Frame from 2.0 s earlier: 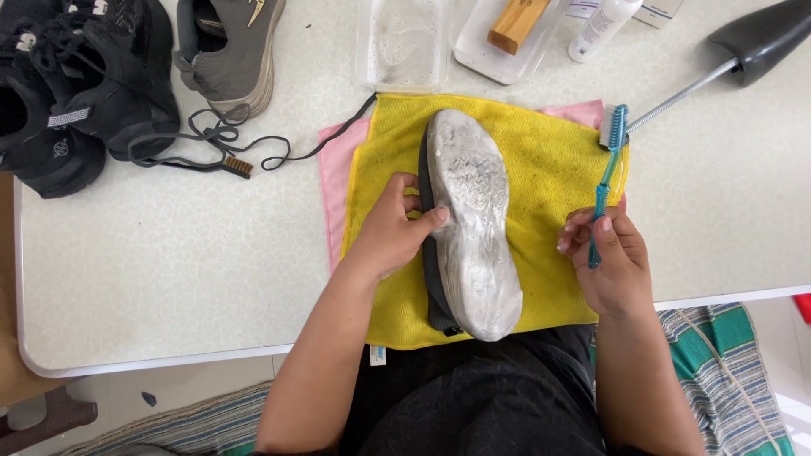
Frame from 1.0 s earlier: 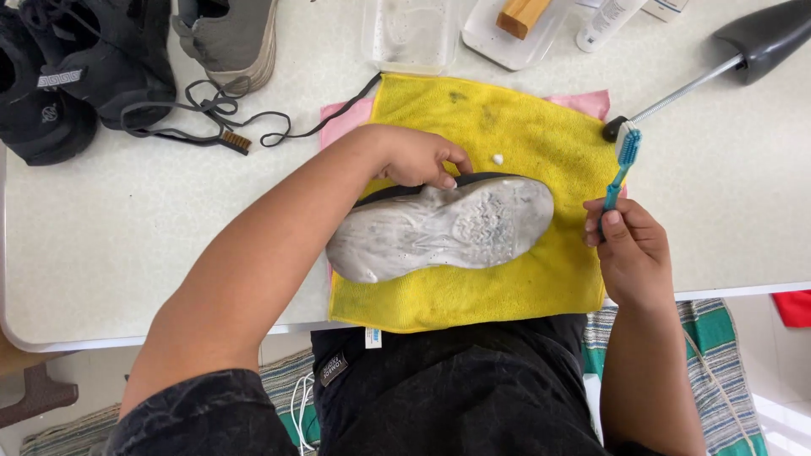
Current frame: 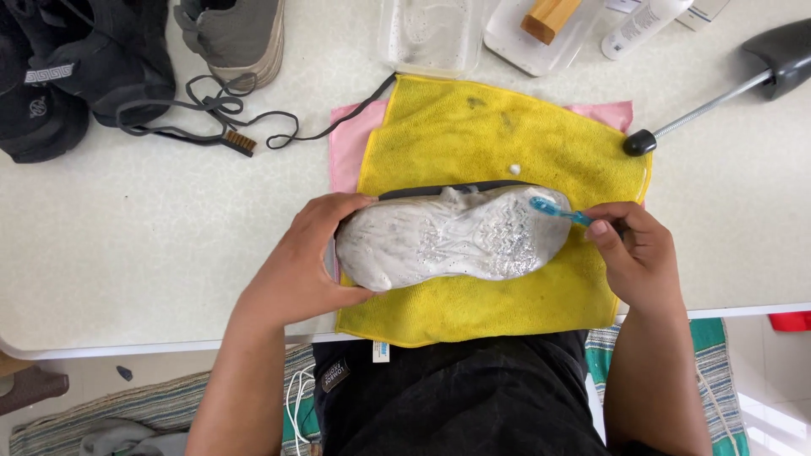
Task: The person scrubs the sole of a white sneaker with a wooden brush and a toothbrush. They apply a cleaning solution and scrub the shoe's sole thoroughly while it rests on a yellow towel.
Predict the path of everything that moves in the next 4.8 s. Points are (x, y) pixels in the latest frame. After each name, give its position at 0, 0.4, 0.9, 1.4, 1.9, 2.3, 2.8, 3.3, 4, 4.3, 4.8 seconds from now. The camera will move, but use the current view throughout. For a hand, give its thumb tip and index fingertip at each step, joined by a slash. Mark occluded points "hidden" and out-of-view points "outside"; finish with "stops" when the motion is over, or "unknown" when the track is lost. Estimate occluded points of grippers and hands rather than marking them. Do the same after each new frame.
sneaker with soapy white sole: (451, 237) (456, 167) (451, 166) (451, 164) (452, 166) (451, 165) (449, 165) (449, 163) stops
teal toothbrush: (579, 218) (612, 224) (567, 210) (559, 203) (560, 196) (559, 179) (555, 187) (579, 192) (577, 203) (605, 218) (600, 221)
left hand: (377, 296)/(374, 204) (372, 181)/(388, 83) (383, 192)/(381, 90) (384, 192)/(384, 88) (382, 192)/(381, 91) (386, 190)/(381, 88) (382, 192)/(379, 90) (386, 187)/(380, 87) (389, 186)/(385, 85) stops
right hand: (595, 223)/(588, 215) (628, 220)/(627, 233) (565, 211)/(605, 205) (562, 205)/(599, 187) (561, 199)/(594, 176) (561, 180)/(599, 164) (559, 187)/(598, 183) (582, 193)/(630, 185) (578, 203)/(612, 191) (606, 215)/(637, 217) (604, 219)/(634, 211)

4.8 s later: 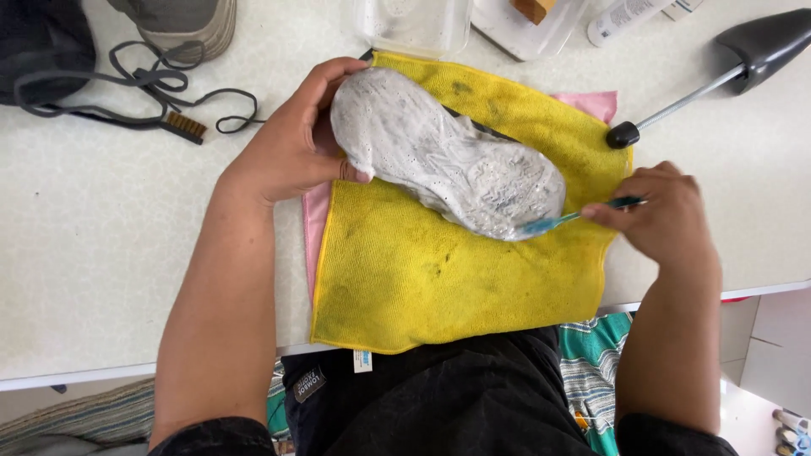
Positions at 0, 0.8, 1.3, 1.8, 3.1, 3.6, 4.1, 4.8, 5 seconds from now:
teal toothbrush: (579, 215) (590, 178) (586, 169) outside (551, 177) (596, 191) (572, 181) (547, 160) (525, 160)
right hand: (584, 213)/(612, 206) (593, 176)/(636, 192) (593, 165)/(620, 173) (499, 2)/(497, 9) (583, 175)/(576, 174) (611, 178)/(630, 197) (580, 171)/(606, 177) (552, 151)/(586, 145) (531, 151)/(569, 146)

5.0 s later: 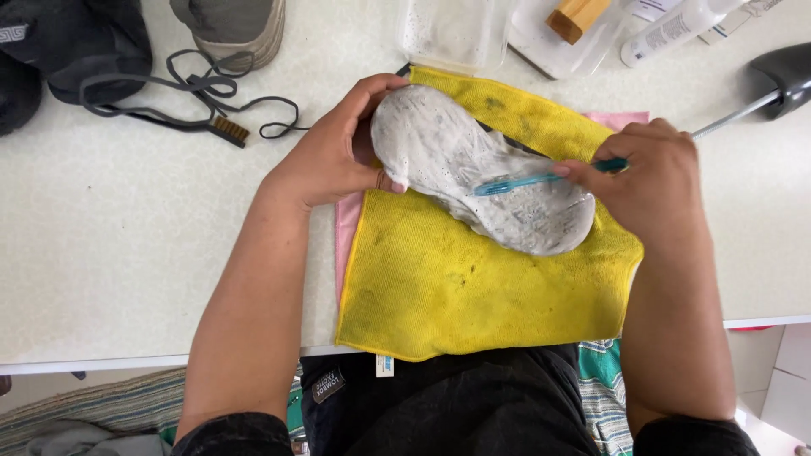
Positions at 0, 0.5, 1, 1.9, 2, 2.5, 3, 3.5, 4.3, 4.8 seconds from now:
teal toothbrush: (551, 176) (549, 188) (523, 207) (517, 211) (536, 243) (547, 241) (541, 235) (582, 244) (582, 245) (615, 239)
right hand: (558, 168)/(597, 164) (564, 177)/(602, 210) (537, 211)/(592, 250) (528, 222)/(574, 267) (547, 248)/(598, 292) (559, 249)/(612, 290) (554, 242)/(602, 291) (602, 256)/(599, 267) (595, 246)/(602, 248) (627, 239)/(640, 260)

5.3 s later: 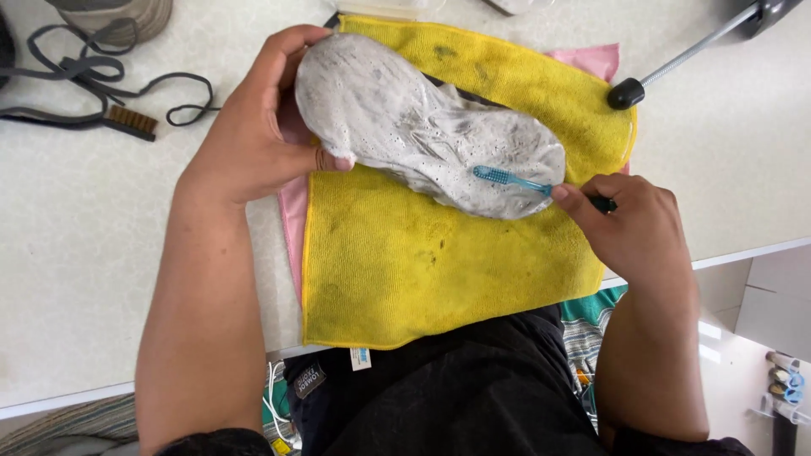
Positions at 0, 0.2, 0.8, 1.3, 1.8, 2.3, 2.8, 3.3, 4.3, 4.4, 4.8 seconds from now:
teal toothbrush: (545, 189) (582, 189) (590, 178) (575, 164) (531, 158) (507, 135) (515, 162) (512, 178) (521, 191) (491, 183) (557, 206)
right hand: (558, 190)/(579, 219) (595, 188)/(609, 216) (605, 175)/(647, 228) (587, 162)/(602, 205) (547, 152)/(605, 205) (527, 133)/(579, 187) (526, 156)/(585, 203) (524, 176)/(585, 232) (534, 191)/(595, 231) (507, 180)/(565, 222) (573, 210)/(605, 249)

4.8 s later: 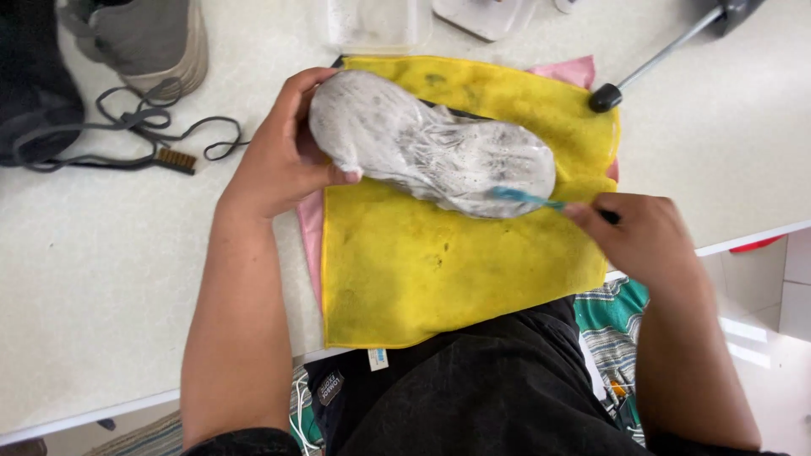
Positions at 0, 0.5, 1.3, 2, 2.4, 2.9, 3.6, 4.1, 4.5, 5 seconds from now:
teal toothbrush: (555, 204) (573, 206) (550, 221) (569, 177) (514, 210) (507, 207) (453, 155) (392, 145) (403, 104) outside
right hand: (569, 206)/(605, 240) (583, 209)/(598, 232) (563, 226)/(586, 254) (584, 181)/(613, 218) (528, 215)/(580, 245) (521, 213)/(562, 248) (473, 157)/(527, 191) (409, 141)/(487, 163) (414, 93)/(494, 117) outside

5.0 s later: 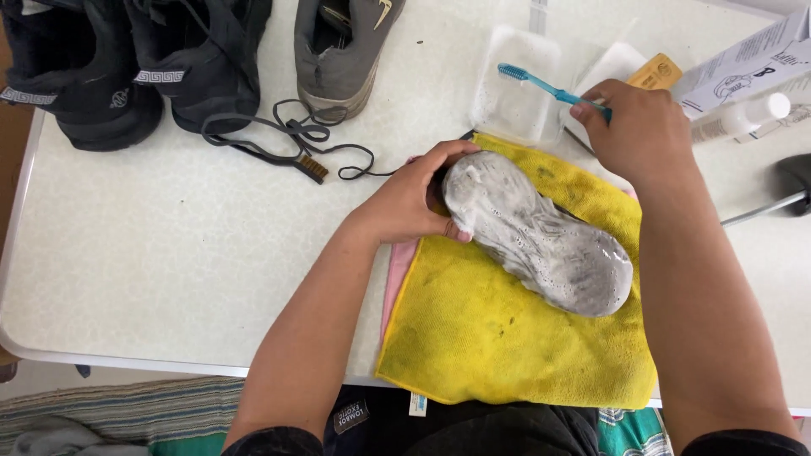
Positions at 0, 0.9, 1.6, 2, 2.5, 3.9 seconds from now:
teal toothbrush: (558, 92) (559, 130) (552, 189) (529, 209) (533, 209) (587, 229)
right hand: (580, 105)/(588, 102) (600, 137)/(591, 136) (574, 191)/(585, 208) (550, 208)/(565, 228) (552, 208)/(566, 226) (603, 230)/(612, 244)

